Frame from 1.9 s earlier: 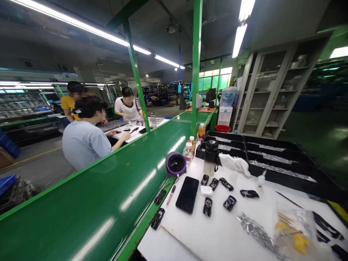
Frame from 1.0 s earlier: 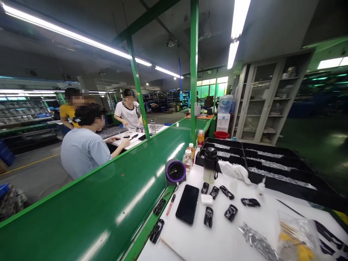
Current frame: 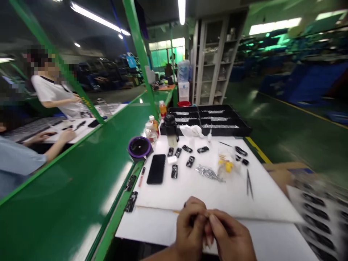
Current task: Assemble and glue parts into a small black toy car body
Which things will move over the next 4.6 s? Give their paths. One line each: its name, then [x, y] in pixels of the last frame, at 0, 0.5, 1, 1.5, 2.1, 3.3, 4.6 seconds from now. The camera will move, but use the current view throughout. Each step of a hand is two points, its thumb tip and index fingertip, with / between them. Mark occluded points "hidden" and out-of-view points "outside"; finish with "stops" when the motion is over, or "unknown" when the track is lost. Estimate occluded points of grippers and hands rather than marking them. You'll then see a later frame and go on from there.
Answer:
small black toy car body: hidden [186, 205] [185, 209] [185, 212] [186, 211] [193, 213] [202, 219]
left hand: [202, 218]/[207, 220] [201, 215]/[208, 219] [203, 221]/[208, 224] [202, 222]/[207, 225] [202, 220]/[208, 222] [201, 208]/[204, 216] [207, 203]/[205, 212]
right hand: [208, 218]/[206, 234] [210, 213]/[203, 215] [208, 214]/[204, 221] [209, 216]/[203, 222] [208, 215]/[203, 223] [211, 215]/[208, 212] [210, 209]/[208, 214]

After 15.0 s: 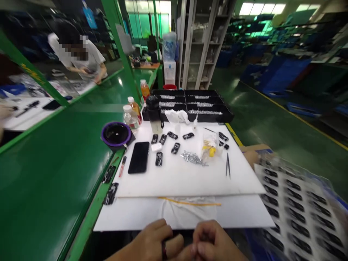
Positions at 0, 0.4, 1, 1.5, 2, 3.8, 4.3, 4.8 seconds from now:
small black toy car body: [164, 250] [164, 250] [163, 243] [162, 224] [170, 239] [277, 165] [271, 163] hidden
left hand: [183, 251]/[194, 246] [179, 253]/[195, 247] [178, 249]/[194, 243] [164, 204]/[173, 219] [167, 204]/[181, 205] unknown
right hand: [196, 248]/[196, 246] [195, 249]/[197, 254] [193, 242]/[194, 248] [197, 228]/[196, 218] [175, 229]/[172, 224] [281, 166]/[283, 165] [278, 164]/[280, 164] [242, 175]/[240, 171]

